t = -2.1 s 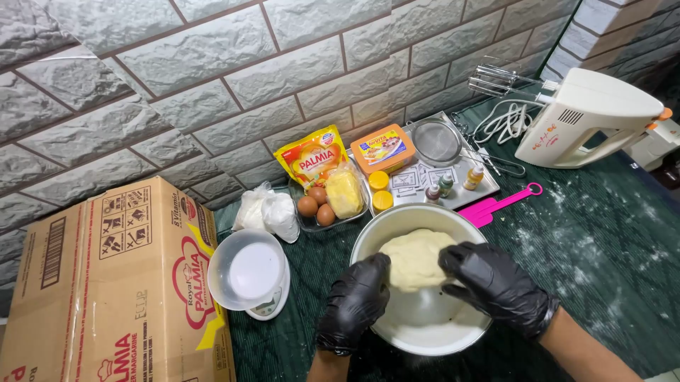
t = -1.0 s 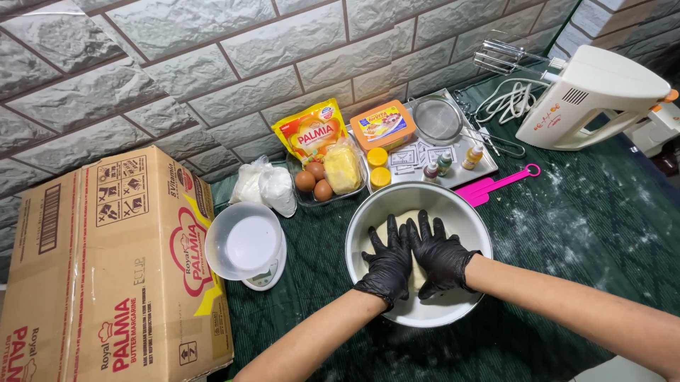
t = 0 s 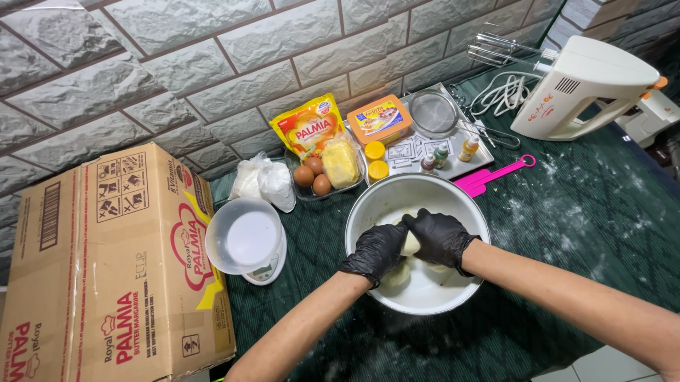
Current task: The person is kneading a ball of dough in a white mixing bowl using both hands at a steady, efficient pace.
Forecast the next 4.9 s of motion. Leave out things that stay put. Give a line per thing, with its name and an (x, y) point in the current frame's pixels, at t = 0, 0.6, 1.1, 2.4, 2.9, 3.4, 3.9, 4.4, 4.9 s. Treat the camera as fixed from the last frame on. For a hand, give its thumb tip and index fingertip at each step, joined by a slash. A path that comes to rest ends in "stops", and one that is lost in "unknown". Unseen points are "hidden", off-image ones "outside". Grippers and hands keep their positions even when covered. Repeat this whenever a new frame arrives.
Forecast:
ball of pale dough: (408, 250) (413, 242) (408, 238) (407, 235) (414, 236) (411, 215) (418, 244) (415, 213) (422, 263)
left hand: (404, 256)/(404, 227) (402, 271)/(393, 230) (404, 250)/(392, 215) (396, 263)/(394, 248) (405, 260)/(403, 209) (396, 237)/(392, 206) (400, 269)/(399, 219) (399, 238)/(402, 208) (409, 274)/(404, 234)
right hand: (417, 252)/(408, 227) (447, 269)/(398, 224) (403, 241)/(396, 208) (441, 273)/(444, 265) (421, 266)/(403, 206) (432, 233)/(416, 197) (432, 266)/(427, 221) (436, 227)/(418, 203) (432, 279)/(416, 228)

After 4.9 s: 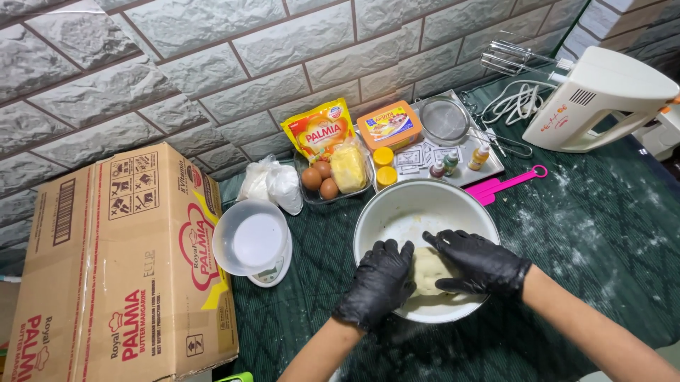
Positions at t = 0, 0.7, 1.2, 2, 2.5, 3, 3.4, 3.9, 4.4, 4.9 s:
ball of pale dough: (427, 272) (407, 230) (417, 235) (428, 270) (418, 241) (424, 253) (421, 216) (418, 243) (414, 234) (408, 243)
left hand: (413, 282)/(410, 242) (422, 288)/(405, 262) (406, 251)/(401, 205) (414, 291)/(409, 243) (421, 273)/(408, 234) (411, 285)/(412, 225) (400, 234)/(410, 200) (409, 284)/(405, 217) (414, 253)/(400, 213) (418, 236)/(406, 229)
right hand: (437, 288)/(423, 236) (427, 304)/(437, 286) (408, 233)/(409, 204) (432, 285)/(421, 233) (415, 281)/(426, 228) (444, 277)/(418, 226) (416, 245)/(419, 190) (435, 277)/(414, 216) (413, 257)/(410, 215) (410, 249)/(412, 227)

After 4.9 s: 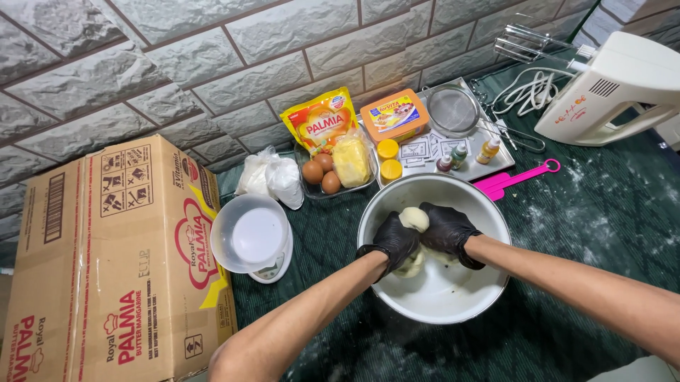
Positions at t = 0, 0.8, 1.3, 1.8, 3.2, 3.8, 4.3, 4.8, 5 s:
ball of pale dough: (414, 238) (426, 235) (421, 253) (424, 253) (423, 254) (428, 251) (425, 247) (431, 251) (429, 253)
left hand: (426, 231)/(413, 222) (415, 251)/(413, 220) (423, 225)/(416, 229) (431, 225)/(422, 223) (421, 235)/(412, 221) (422, 243)/(412, 222) (431, 249)/(422, 223) (426, 246)/(416, 216) (420, 246)/(410, 214)
right hand: (416, 243)/(419, 220) (426, 253)/(423, 221) (417, 228)/(424, 216) (416, 220)/(427, 229) (419, 209)/(427, 220) (419, 219)/(427, 216) (414, 218)/(420, 217) stops

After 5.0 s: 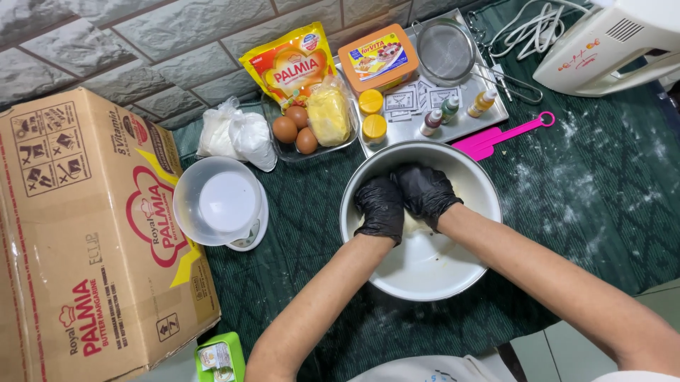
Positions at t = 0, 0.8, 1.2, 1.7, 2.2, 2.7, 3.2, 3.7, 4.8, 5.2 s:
ball of pale dough: (410, 215) (406, 207) (405, 198) (401, 202) (390, 197) (411, 202) (409, 200) (410, 199) (410, 203) (426, 220)
left hand: (400, 207)/(391, 174) (394, 200)/(393, 173) (384, 198)/(387, 177) (401, 230)/(392, 189) (414, 241)/(398, 188) (392, 253)/(397, 224) (396, 263)/(405, 218) (403, 261)/(411, 219) (392, 236)/(387, 205) (405, 246)/(399, 223)
right hand: (395, 185)/(405, 185) (423, 218)/(411, 175) (418, 201)/(409, 170) (415, 232)/(401, 192) (402, 205)/(373, 207) (433, 252)/(414, 223) (426, 245)/(407, 230) (412, 238)/(403, 219) (432, 224)/(437, 197) (446, 224)/(438, 210)

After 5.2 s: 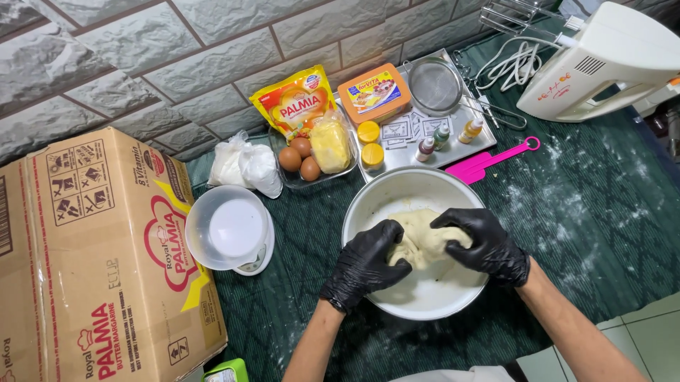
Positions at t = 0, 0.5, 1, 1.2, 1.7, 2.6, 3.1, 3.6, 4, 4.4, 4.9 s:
ball of pale dough: (423, 239) (412, 236) (405, 229) (402, 226) (399, 215) (407, 216) (404, 217) (404, 216) (403, 219) (401, 219) (401, 227)
left hand: (404, 265)/(398, 243) (402, 246)/(397, 218) (400, 267)/(391, 209) (408, 278)/(398, 229) (388, 232)/(391, 213) (408, 256)/(396, 214) (394, 268)/(398, 218) (392, 255)/(394, 212) (384, 269)/(389, 229) (402, 268)/(386, 210) (391, 221)/(387, 213)
right hand: (441, 242)/(434, 229) (420, 281)/(407, 214) (399, 234)/(403, 204) (419, 261)/(413, 217) (410, 255)/(398, 220) (422, 254)/(408, 215) (426, 271)/(404, 228) (421, 249)/(400, 219) (426, 269)/(411, 236) (401, 232)/(403, 207) (395, 216)/(398, 196)

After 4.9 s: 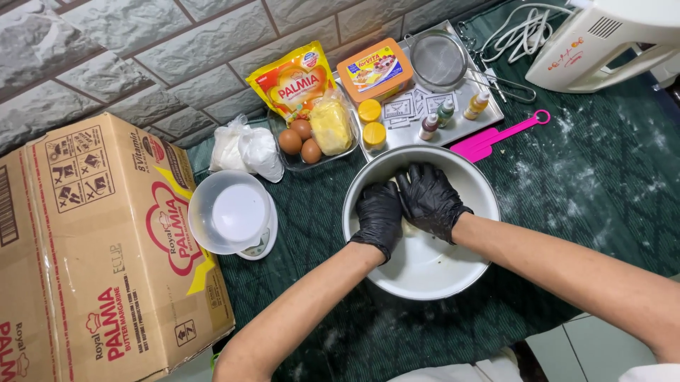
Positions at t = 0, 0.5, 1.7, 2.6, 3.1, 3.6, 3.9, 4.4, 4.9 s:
ball of pale dough: (406, 209) (408, 209) (417, 218) (419, 239) (397, 236) (404, 240) (406, 238) (400, 235) (402, 229)
left hand: (395, 203)/(391, 195) (408, 210)/(391, 192) (388, 198)/(386, 197) (377, 170)/(392, 158) (381, 172)/(389, 154) (380, 168)/(396, 155) (373, 163)/(387, 153) (377, 161)/(389, 151) (384, 163)/(394, 155)
right hand: (399, 197)/(402, 177) (396, 184)/(411, 187) (425, 229)/(404, 192) (450, 269)/(427, 198) (383, 240)/(391, 211) (367, 242)/(384, 212) (366, 227)/(381, 212) (399, 268)/(386, 201) (395, 251)/(382, 198)

